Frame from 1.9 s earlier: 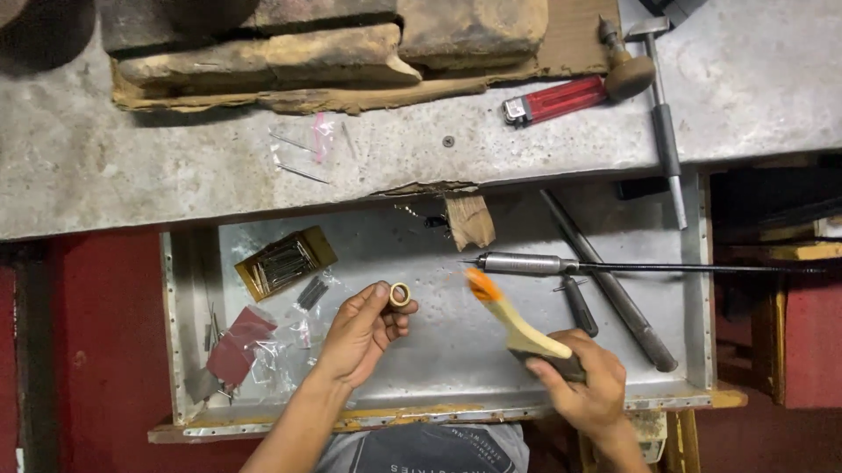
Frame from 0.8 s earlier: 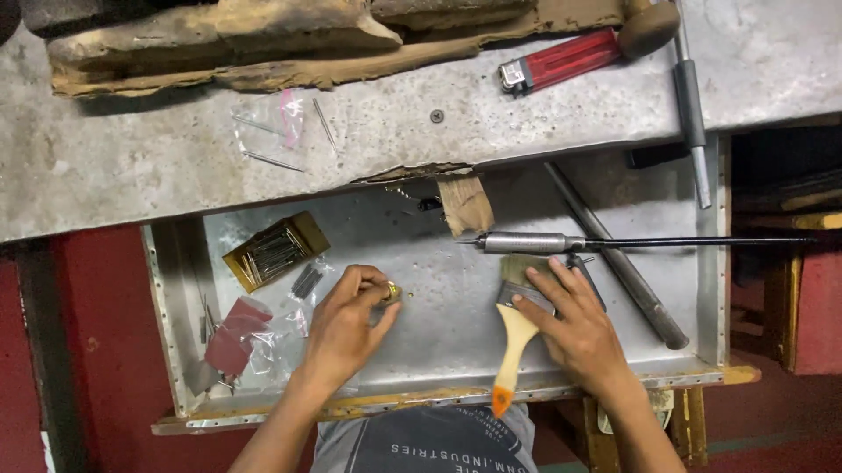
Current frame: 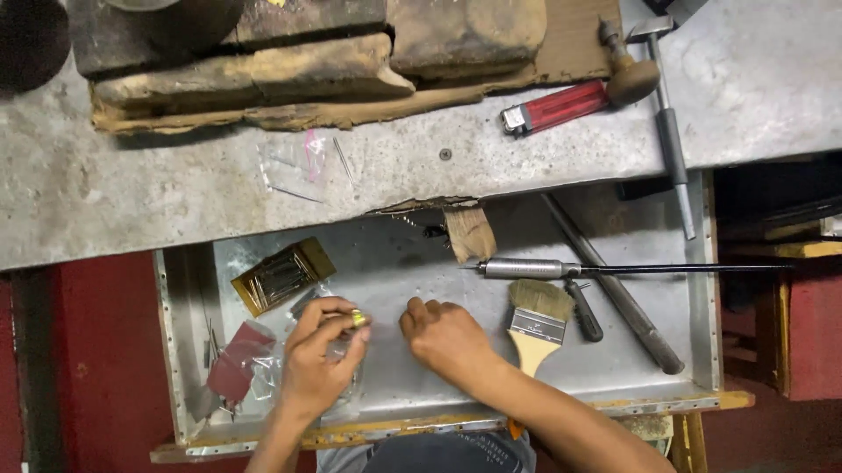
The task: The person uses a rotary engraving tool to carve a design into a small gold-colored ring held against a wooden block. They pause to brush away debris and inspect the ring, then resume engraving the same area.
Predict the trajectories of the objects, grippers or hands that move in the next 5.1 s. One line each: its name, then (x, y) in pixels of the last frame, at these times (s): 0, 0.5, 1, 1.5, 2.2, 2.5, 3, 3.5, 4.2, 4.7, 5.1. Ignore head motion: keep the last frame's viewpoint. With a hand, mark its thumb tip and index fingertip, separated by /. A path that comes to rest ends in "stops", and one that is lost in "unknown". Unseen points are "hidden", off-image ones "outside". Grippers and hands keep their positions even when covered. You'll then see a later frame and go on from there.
gold ring: (357, 318) (423, 301) (430, 294) (435, 297) (432, 298) (437, 302) (439, 304) (445, 306) (448, 296) (454, 309) (450, 310)
tiny gold piece: (423, 315) (437, 309) (454, 302) (453, 296) (446, 305) (451, 309) (455, 309) (462, 308) hidden hidden (469, 303)
left hand: (368, 334)/(364, 317) (431, 320)/(424, 304) (439, 309)/(434, 292) (445, 307)/(446, 305) (437, 310)/(443, 311) (439, 314)/(447, 313) (439, 316)/(450, 309) (445, 320)/(455, 305) (446, 313)/(450, 294) (456, 326)/(451, 310) (449, 321)/(447, 292)
right hand: (426, 327)/(422, 328) (449, 303)/(446, 302) (459, 302)/(453, 300) (454, 307)/(453, 298) (444, 315)/(445, 301) (449, 319)/(450, 302) (454, 319)/(454, 305) (460, 319)/(462, 304) (455, 308)/(459, 293) (462, 312)/(464, 299) (465, 311)/(469, 299)

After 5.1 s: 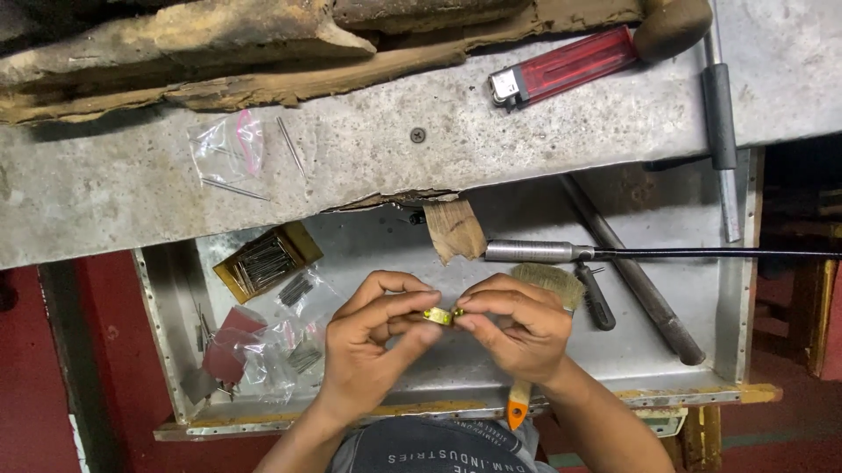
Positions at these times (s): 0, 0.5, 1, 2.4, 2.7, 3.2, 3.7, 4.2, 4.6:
left hand: (437, 330)/(436, 296) (444, 344)/(438, 317) (437, 335)/(438, 308) (459, 346)/(444, 315) (422, 315)/(436, 293) (439, 327)/(442, 310) (433, 318)/(438, 303) (432, 321)/(440, 311) (432, 322)/(440, 310)
right hand: (456, 318)/(460, 303) (462, 314)/(468, 302) (472, 323)/(476, 307) (468, 321)/(471, 308) (458, 333)/(461, 316) (447, 325)/(454, 308) (442, 317)/(445, 302) (440, 327)/(447, 302) (451, 322)/(448, 307)

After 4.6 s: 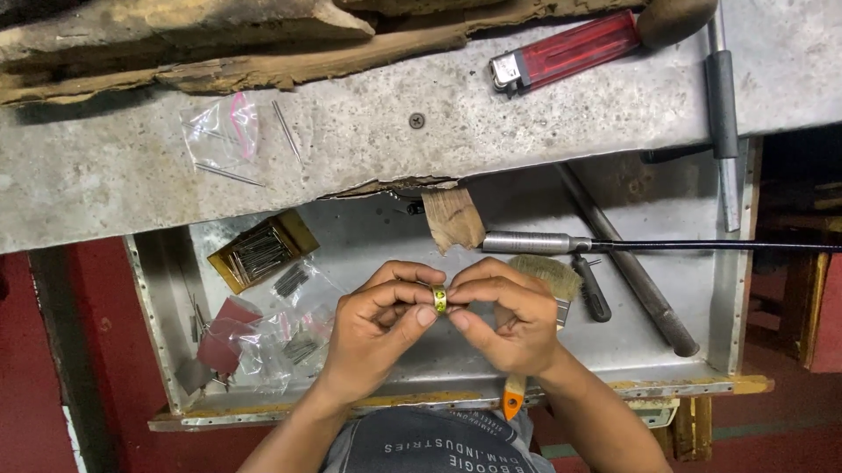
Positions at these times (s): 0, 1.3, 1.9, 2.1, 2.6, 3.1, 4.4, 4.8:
gold ring: (439, 300) (444, 295) (448, 298) (449, 298) (451, 323) (458, 337) stops
left hand: (430, 312)/(439, 300) (443, 318)/(440, 298) (448, 320)/(445, 300) (449, 319)/(447, 301) (447, 343)/(445, 301) (446, 340)/(447, 321) (455, 355)/(450, 337) (450, 353)/(447, 339)
right hand: (449, 312)/(446, 297) (454, 306)/(446, 303) (453, 309)/(449, 303) (456, 307)/(455, 306) (454, 343)/(457, 322) (470, 347)/(464, 330) (466, 345)/(475, 339) (457, 345)/(475, 342)

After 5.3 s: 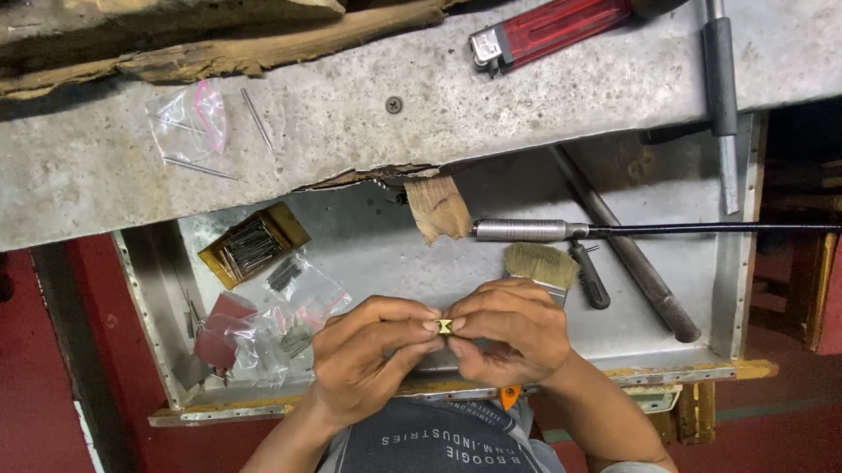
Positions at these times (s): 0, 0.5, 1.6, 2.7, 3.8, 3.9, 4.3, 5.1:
gold ring: (445, 326) (388, 276) (391, 238) (400, 232) (411, 229) stops
thin metal needle file: hidden hidden hidden (608, 230) (509, 314) stops
left hand: (435, 341)/(432, 329) (382, 282)/(378, 264) (399, 245)/(386, 225) (408, 242)/(399, 215) (418, 253)/(406, 230) (419, 253)/(407, 230) (422, 254)/(407, 230) (413, 249)/(406, 232)
right hand: (446, 335)/(453, 323) (624, 254)/(622, 219) (585, 234)/(593, 221) (577, 221)/(578, 206) (439, 279)/(444, 271) stops

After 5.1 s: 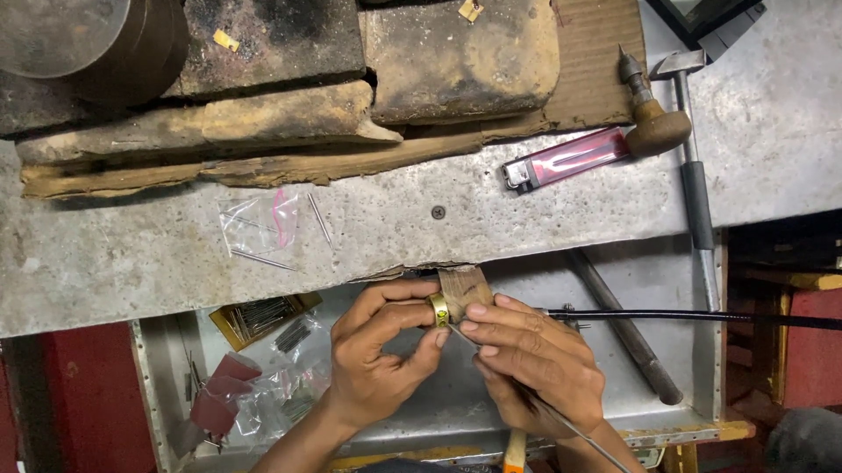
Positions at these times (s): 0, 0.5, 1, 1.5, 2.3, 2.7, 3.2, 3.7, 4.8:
gold ring: (439, 309) (440, 309) (439, 309) (441, 310) (440, 309) (439, 307) (439, 308) (445, 354) (491, 400)
thin metal needle file: (539, 398) (553, 401) (548, 401) (549, 402) (551, 407) (550, 407) (550, 407) (542, 407) (559, 429)
left hand: (442, 329)/(434, 312) (440, 328)/(436, 310) (441, 330)/(435, 309) (444, 332)/(437, 310) (445, 328)/(438, 312) (440, 323)/(438, 309) (437, 323)/(438, 308) (449, 377)/(428, 327) (480, 407)/(476, 381)
right hand: (476, 363)/(480, 357) (479, 363)/(484, 363) (479, 360)/(482, 358) (481, 359)/(486, 357) (482, 366)/(480, 354) (479, 366)/(474, 356) (482, 369)/(476, 356) (499, 371)/(493, 355) (499, 416)/(509, 405)

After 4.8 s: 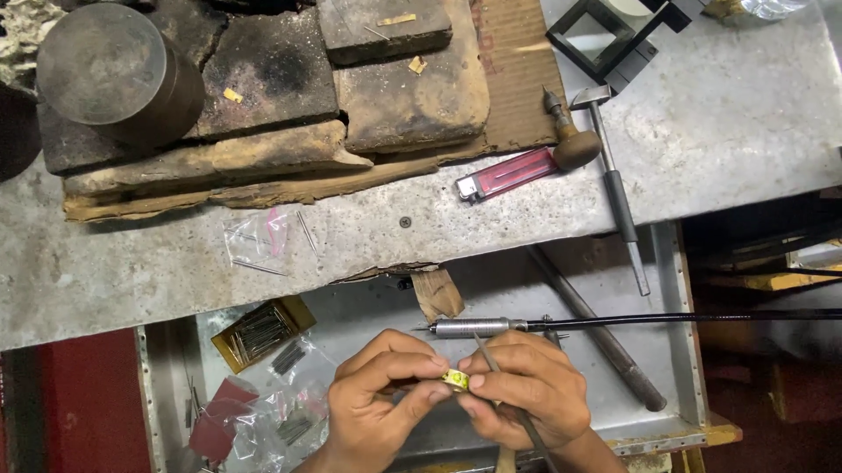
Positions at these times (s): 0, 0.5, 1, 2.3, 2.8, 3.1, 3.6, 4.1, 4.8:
gold ring: (455, 380) (460, 382) (462, 380) (462, 386) (462, 391) (463, 392) (462, 390) (467, 392) (460, 388)
left hand: (446, 387)/(443, 365) (451, 392)/(447, 372) (450, 389)/(449, 370) (451, 387)/(452, 367) (452, 392)/(450, 376) (456, 393)/(451, 377) (455, 392)/(450, 375) (449, 391)/(461, 380) (459, 403)/(444, 383)

